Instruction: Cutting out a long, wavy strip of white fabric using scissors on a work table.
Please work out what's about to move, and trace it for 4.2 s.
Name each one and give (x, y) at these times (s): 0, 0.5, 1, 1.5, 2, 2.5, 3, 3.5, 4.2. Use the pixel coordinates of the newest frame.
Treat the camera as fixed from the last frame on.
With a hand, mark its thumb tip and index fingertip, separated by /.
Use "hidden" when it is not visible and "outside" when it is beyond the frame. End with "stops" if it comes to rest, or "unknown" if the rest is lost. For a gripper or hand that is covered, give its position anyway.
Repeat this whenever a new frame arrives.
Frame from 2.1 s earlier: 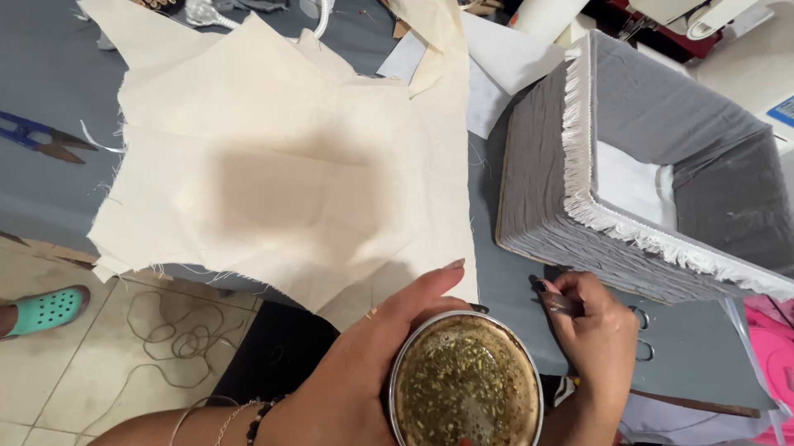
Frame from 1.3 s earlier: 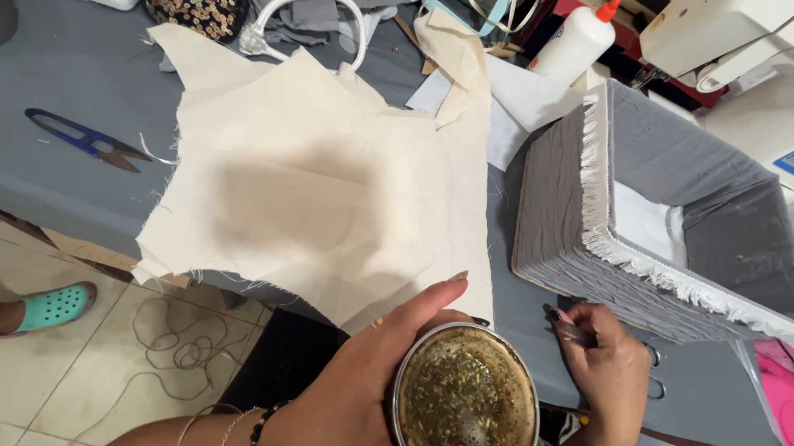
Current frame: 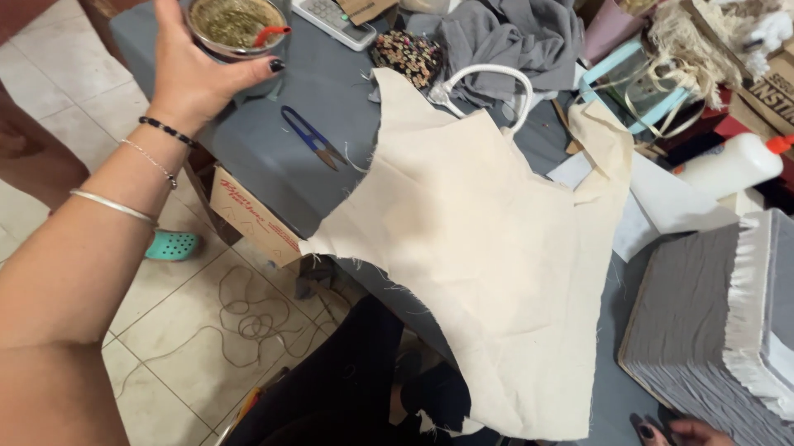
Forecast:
large cream fabric piece: (478, 248) (478, 248) (490, 279) (494, 311) (479, 306) stops
left hand: (275, 61)/outside (365, 269)/(377, 260) outside/(586, 441) outside outside outside outside outside outside

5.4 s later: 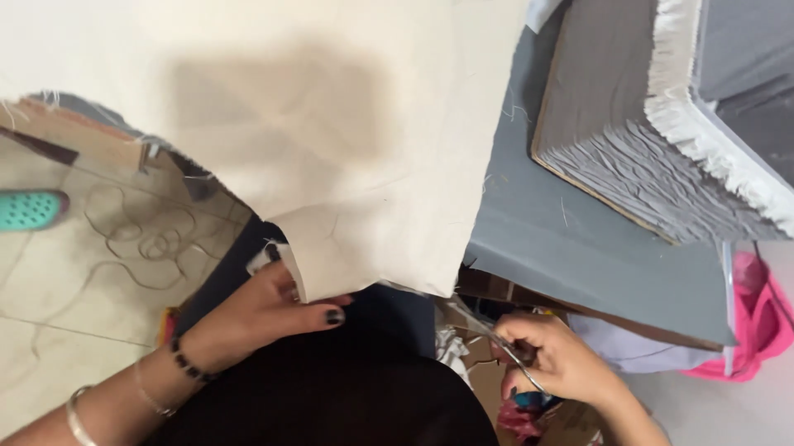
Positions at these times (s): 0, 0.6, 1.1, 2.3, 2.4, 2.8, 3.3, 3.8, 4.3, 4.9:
large metal scissors: (489, 332) (481, 355) (476, 271) (482, 374) (486, 373) (486, 362) (482, 364) (468, 365) stops
large cream fabric piece: (304, 111) (280, 59) (296, 123) (387, 166) (393, 170) (398, 175) (389, 177) (388, 175) (360, 163) (354, 177)
left hand: (333, 318)/(349, 278) (324, 280)/(330, 278) (358, 320)/(378, 296) (449, 277)/(481, 302) (474, 300)/(482, 302) (486, 332)/(492, 333) (477, 345)/(479, 317) (476, 347)/(471, 343) (439, 344)/(435, 356) (422, 358)/(417, 351)
right hand: (490, 388)/(495, 352) (479, 388)/(482, 369) (444, 304)/(454, 301) (466, 420)/(482, 415) (467, 416)/(486, 414) (481, 402)/(470, 393) (482, 403)/(465, 392) (446, 402)/(466, 410) (442, 405)/(460, 414) (459, 407)/(455, 398)

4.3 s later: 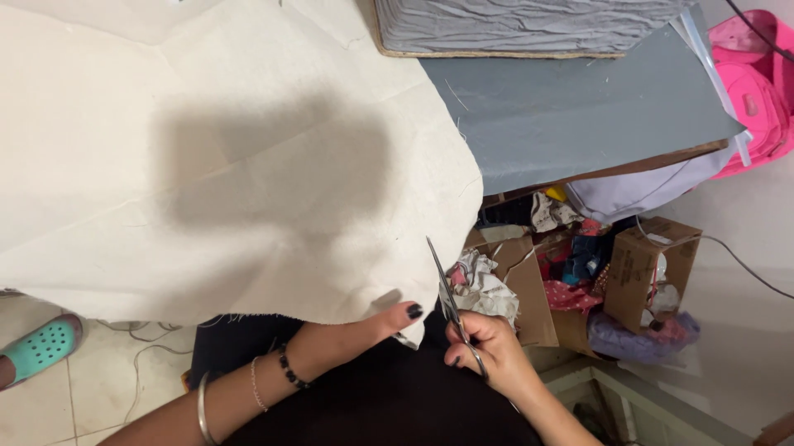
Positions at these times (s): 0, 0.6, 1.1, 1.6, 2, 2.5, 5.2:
large metal scissors: (452, 304) (442, 306) (441, 302) (433, 294) (431, 289) (423, 286) (384, 237)
large cream fabric piece: (223, 167) (229, 184) (228, 186) (224, 187) (223, 192) (213, 213) hidden
left hand: (404, 301)/(414, 310) (394, 322)/(396, 314) (391, 322)/(391, 312) (386, 323)/(390, 302) (382, 326)/(384, 301) (382, 331)/(382, 301) unknown
right hand: (440, 353)/(465, 351) (441, 356)/(448, 342) (426, 347)/(451, 347) (432, 341)/(436, 330) (414, 334)/(442, 337) (410, 328)/(429, 321) (371, 290)/(385, 271)

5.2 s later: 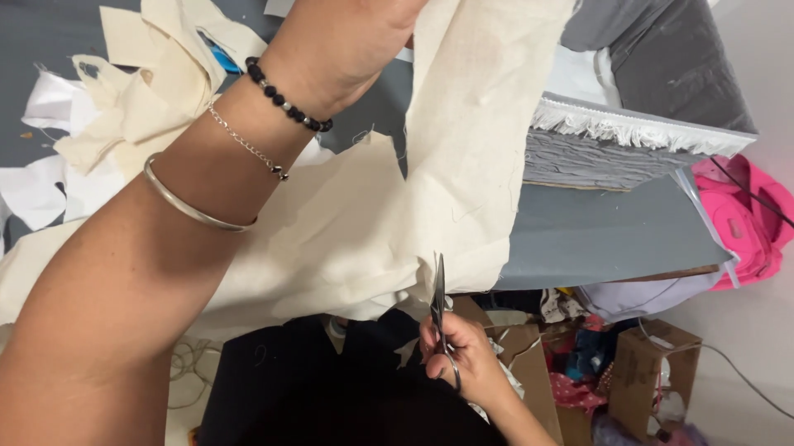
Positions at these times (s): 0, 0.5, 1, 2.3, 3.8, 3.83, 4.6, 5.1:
large metal scissors: (440, 320) (445, 319) (446, 301) (461, 298) (468, 243) (469, 243) (464, 208) (482, 179)
large cream fabric piece: hidden hidden hidden (346, 295) (366, 355) (366, 357) outside outside
right hand: (432, 366)/(434, 350) (417, 357)/(443, 356) (437, 351)/(443, 339) (442, 363)/(461, 336) (432, 316)/(471, 298) (435, 319)/(471, 298) (421, 279)/(469, 269) (446, 273)/(484, 250)

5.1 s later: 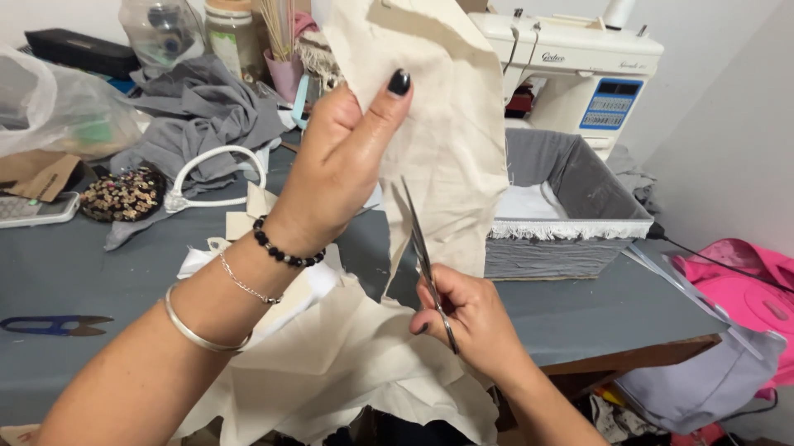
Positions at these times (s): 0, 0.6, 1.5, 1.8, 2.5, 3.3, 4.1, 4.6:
large metal scissors: (424, 265) (427, 246) (415, 236) (419, 223) (415, 201) (399, 117) (382, 50) (378, 51)
large cream fabric piece: (341, 365) (346, 368) (347, 379) (346, 381) (354, 391) (335, 334) (349, 304) (331, 307)
long cream fabric strip: hidden hidden hidden hidden (455, 165) (430, 231) (388, 183) (391, 172)
left hand: (404, 83)/(377, 134) (385, 18)/outside outside outside outside/(394, 52) outside outside (345, 16)/(357, 50)
right hand: (408, 319)/(442, 312) (415, 304)/(432, 298) (399, 291)/(430, 295) (408, 276)/(423, 278) (404, 257)/(415, 263) (391, 170)/(395, 190) (381, 98)/(384, 131) (375, 90)/(376, 131)

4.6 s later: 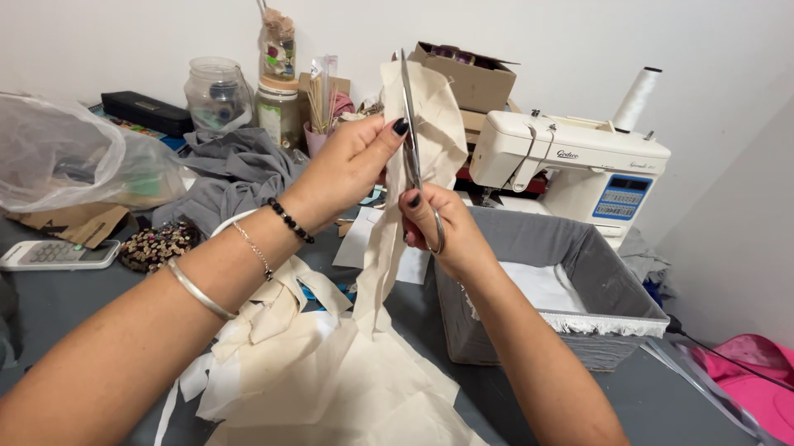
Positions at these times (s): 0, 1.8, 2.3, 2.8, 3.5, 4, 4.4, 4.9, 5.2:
large metal scissors: (413, 155) hidden (661, 3) (487, 254) (519, 224) (507, 133) (443, 184) (427, 206) (414, 223)
large cream fabric piece: (347, 390) (308, 213) (277, 242) stops
long cream fabric strip: (416, 260) (438, 148) (420, 192) (267, 364) (329, 363) (368, 248) (346, 271) (352, 338) (351, 345)
left hand: (387, 126)/(395, 153) (411, 167)/(402, 92) (316, 285)/(314, 304) (382, 337)/(395, 260) (415, 280)/(418, 232) (431, 97)/outside (355, 166)/(367, 116) (367, 256)/(370, 226) (367, 261)/(374, 233)
right hand: (408, 188)/(404, 220) (498, 91)/(505, 110) (585, 12)/(602, 42) (440, 302)/(440, 312) (463, 246)/(458, 243) (441, 206)/(443, 219) (421, 214)/(407, 207) (385, 237)/(395, 229) (386, 245)/(387, 245)

